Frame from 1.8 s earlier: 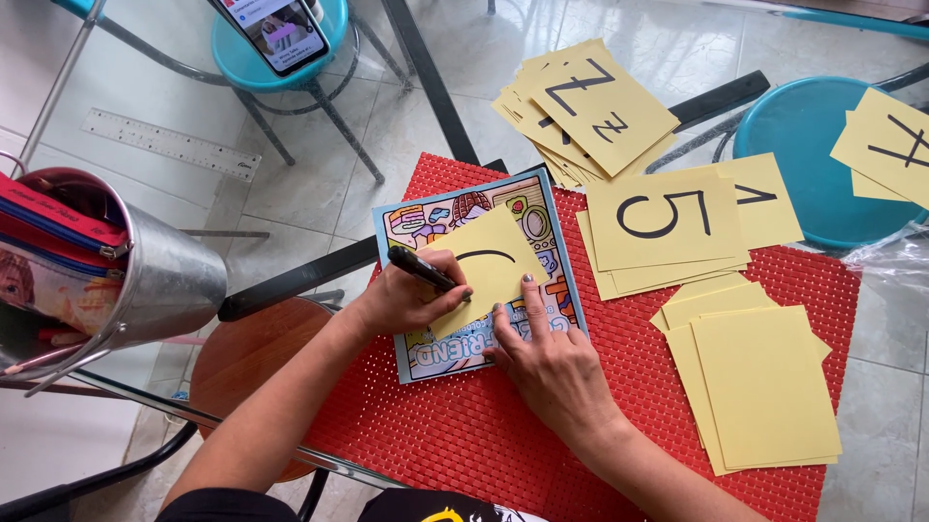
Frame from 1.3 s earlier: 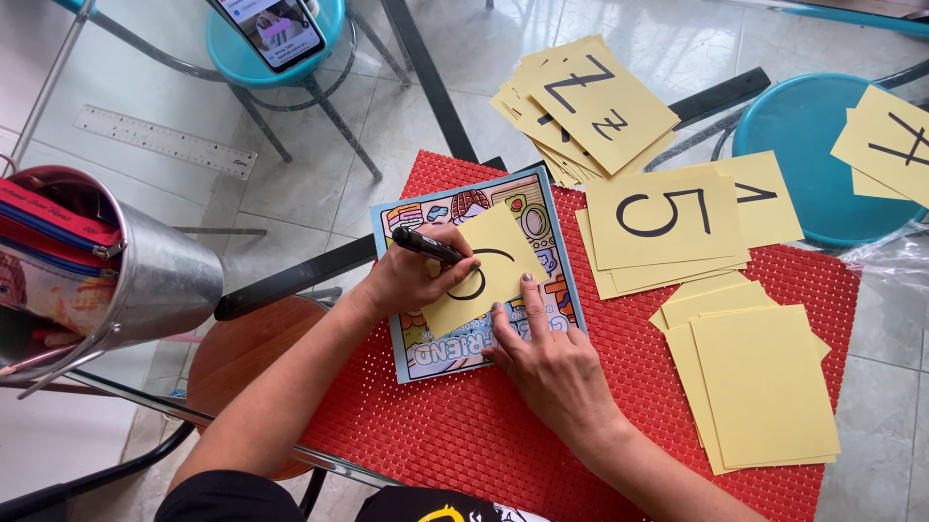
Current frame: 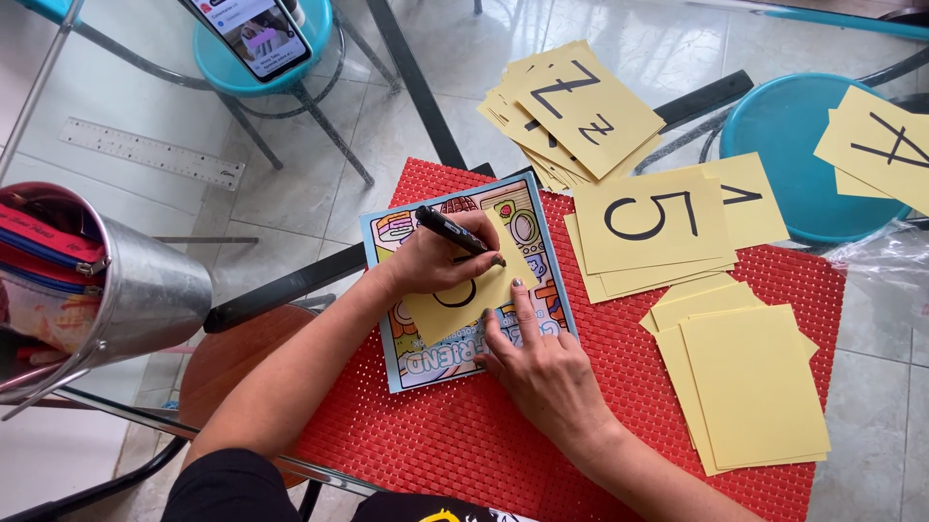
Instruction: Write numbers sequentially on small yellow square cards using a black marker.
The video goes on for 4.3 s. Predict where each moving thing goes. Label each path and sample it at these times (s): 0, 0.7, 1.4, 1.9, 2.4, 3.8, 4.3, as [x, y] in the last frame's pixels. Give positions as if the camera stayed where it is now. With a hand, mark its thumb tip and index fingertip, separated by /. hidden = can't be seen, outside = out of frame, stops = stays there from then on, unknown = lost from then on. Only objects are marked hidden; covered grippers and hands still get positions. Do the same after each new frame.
black marker: [457, 235] [436, 226] [392, 241] [384, 270] [402, 280] [401, 253] [344, 238]
left hand: [496, 264]/[494, 253] [475, 249]/[471, 241] [436, 261]/[428, 253] [425, 289]/[418, 284] [443, 300]/[435, 297] [442, 268]/[436, 263] [397, 245]/[390, 241]

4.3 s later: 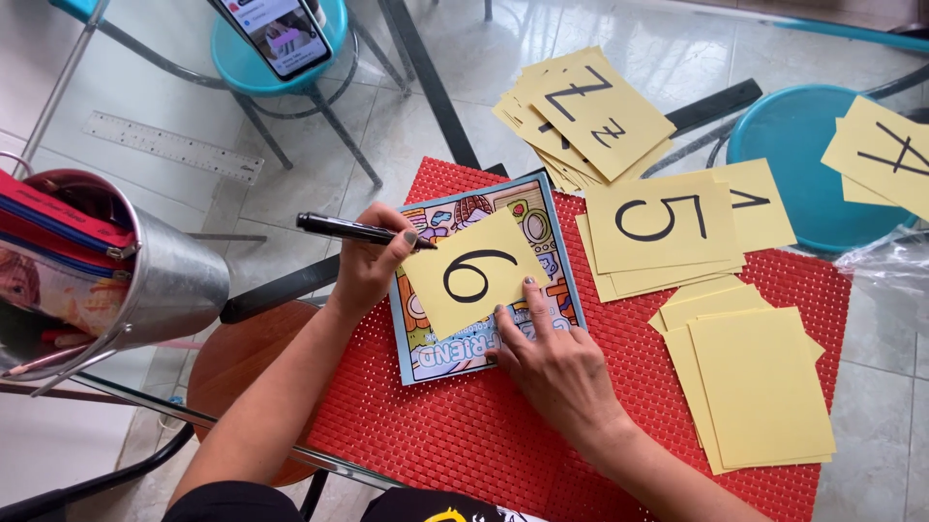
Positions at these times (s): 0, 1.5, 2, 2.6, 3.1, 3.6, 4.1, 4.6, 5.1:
black marker: [363, 232] [440, 272] [438, 272] [420, 263] [430, 269] [435, 224] [466, 217] [471, 218] [461, 212]
yellow card numbered 6: [476, 273] [669, 219] stops
yellow card numbered 7: [762, 387] [757, 394] [753, 388] [642, 288] [518, 273] [486, 268] [493, 267] stops
left hand: [414, 240]/[408, 237] [485, 284]/[486, 274] [482, 284]/[483, 274] [457, 244]/[471, 229] [482, 256]/[474, 224] [481, 231]/[487, 218] [507, 234]/[505, 223] [511, 234]/[507, 225] [508, 223]/[499, 216]
right hand: [490, 345]/[507, 304] [715, 377]/[764, 319] [735, 380]/[791, 328] [707, 278]/[708, 277] [541, 290]/[577, 247] [487, 374]/[498, 310] [479, 365]/[494, 308] [478, 363]/[502, 311] [478, 365]/[500, 313]

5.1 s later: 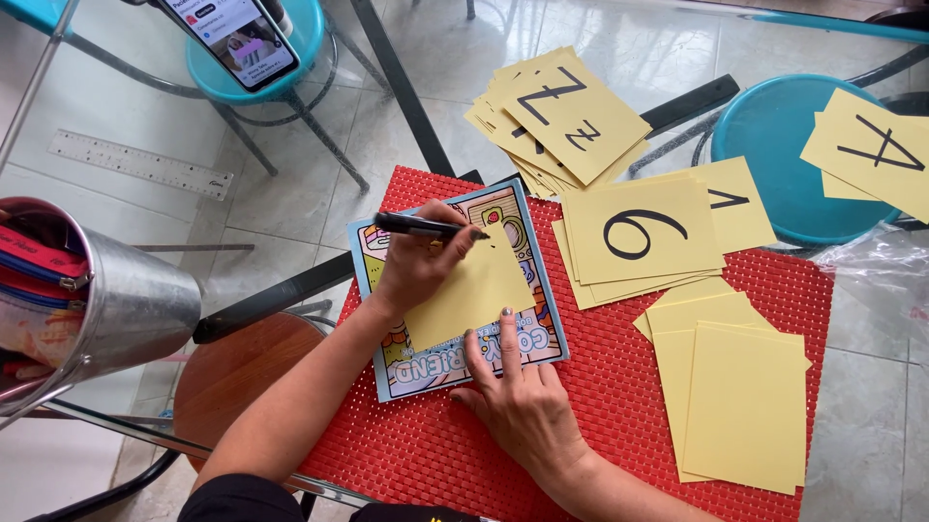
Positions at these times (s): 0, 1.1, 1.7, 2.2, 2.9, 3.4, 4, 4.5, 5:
black marker: [428, 228] [458, 289] [457, 264] [426, 266] [378, 252] [439, 248] [457, 276] [455, 257] [435, 258]
left hand: [478, 237]/[468, 230] [503, 295]/[495, 292] [493, 288]/[496, 279] [463, 289]/[462, 280] [425, 271]/[425, 253] [485, 247]/[476, 248] [501, 289]/[494, 286] [488, 281]/[492, 274] [472, 282]/[470, 275]

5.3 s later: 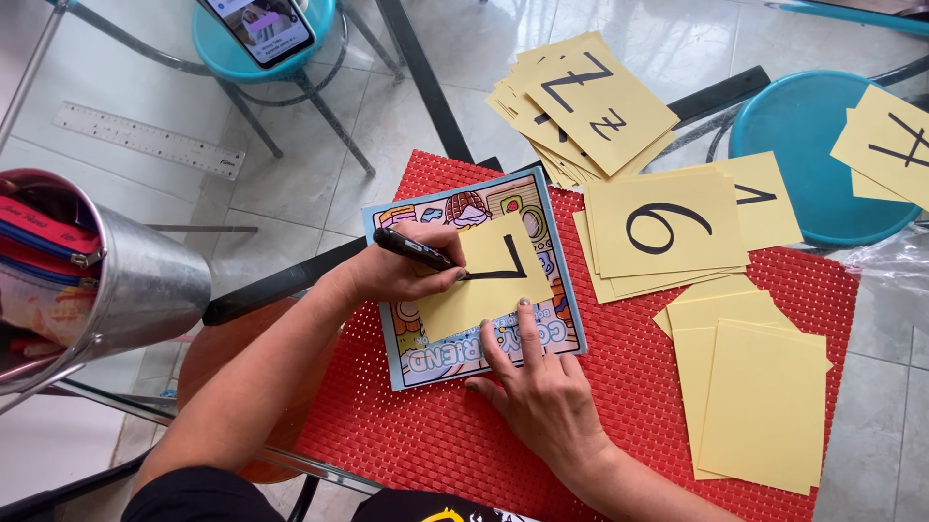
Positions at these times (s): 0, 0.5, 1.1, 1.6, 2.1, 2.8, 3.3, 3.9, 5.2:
black marker: [418, 252] [378, 252] [381, 270] [375, 274] [417, 272] [436, 289] [426, 276] [424, 279] [433, 272]
yellow card numbered 7: [479, 277] [474, 281] [478, 277] [475, 278] [478, 278] [485, 275] [483, 276] [482, 279] [649, 235]
left hand: [456, 277]/[456, 270] [424, 278]/[423, 271] [428, 272]/[422, 277] [423, 274]/[415, 281] [468, 274]/[467, 255] [481, 278]/[471, 284] [473, 265]/[464, 270] [475, 282]/[468, 287] [483, 274]/[482, 274]
right hand: [468, 374]/[490, 319] [468, 376]/[489, 320] [469, 376]/[490, 320] [469, 376]/[490, 321] [469, 375]/[489, 321] [472, 374]/[492, 320] [472, 375]/[492, 321] [473, 375]/[493, 321] [735, 384]/[793, 341]

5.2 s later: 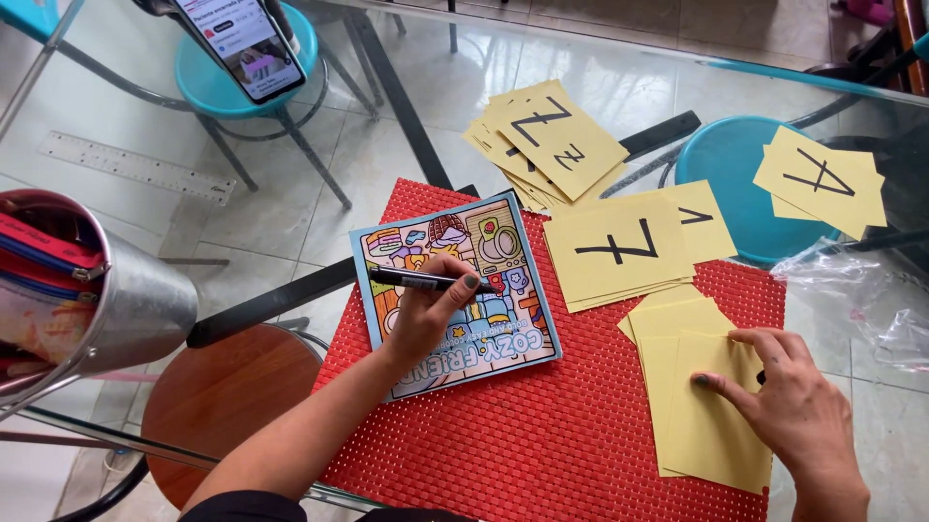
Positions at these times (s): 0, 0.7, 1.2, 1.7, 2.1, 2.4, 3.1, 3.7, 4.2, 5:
black marker: [428, 281] [429, 280] [427, 279] [426, 274] [487, 308] [494, 328] [451, 335] [416, 301] [396, 297] [425, 225]
yellow card with a drawn loop: [721, 409] [660, 398] [733, 351] [682, 333] [615, 309] [605, 319] [563, 330] [528, 332] [491, 309] [465, 282]
blank yellow card: hidden hidden hidden hidden hidden hidden hidden hidden [594, 351] [637, 343]
black marker cap: [762, 377] [764, 357] [744, 346] [722, 333] [702, 322] [689, 343] [659, 354] [728, 355] [693, 356] hidden
left hand: [475, 283]/[473, 283] [473, 278]/[470, 282] [471, 277]/[469, 280] [469, 271]/[469, 274] [528, 300]/[532, 275] [545, 312]/[541, 295] [526, 325]/[512, 296] [499, 308]/[480, 270] [473, 291]/[453, 254] [472, 238]/[475, 233]
right hand: [696, 381]/[740, 341] [718, 369]/[706, 344] [826, 329]/[830, 301] unknown

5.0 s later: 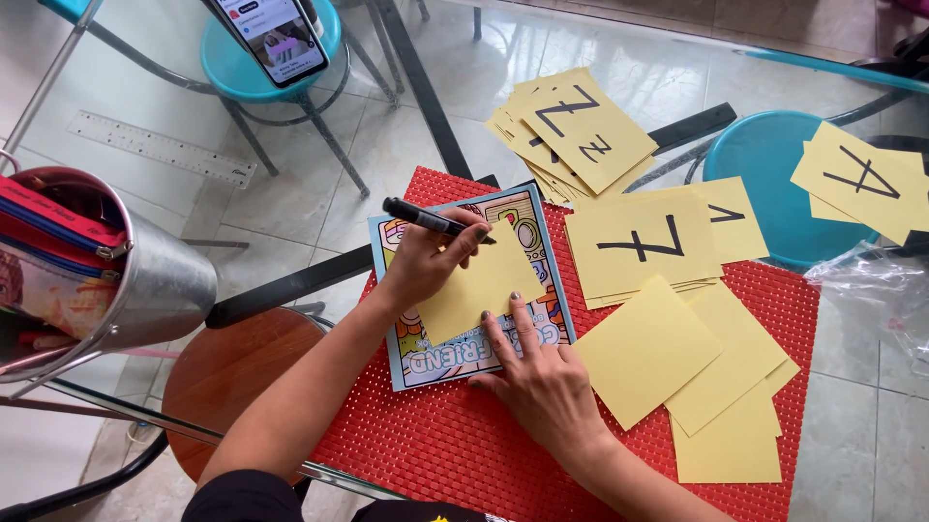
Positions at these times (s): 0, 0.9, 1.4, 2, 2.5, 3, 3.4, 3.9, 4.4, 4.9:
black marker: [436, 222] [460, 233] [470, 246] [442, 242] [468, 235] [469, 241] [463, 234] [442, 239] [444, 256] [472, 257]
left hand: [483, 236]/[486, 230] [495, 255]/[491, 250] [505, 275]/[502, 267] [474, 264]/[468, 262] [501, 258]/[496, 253] [503, 265]/[504, 256] [496, 259]/[493, 253] [475, 261]/[470, 258] [477, 279]/[472, 276] [502, 282]/[498, 276]
right hand: [473, 369]/[493, 309] [490, 364]/[495, 316] stops

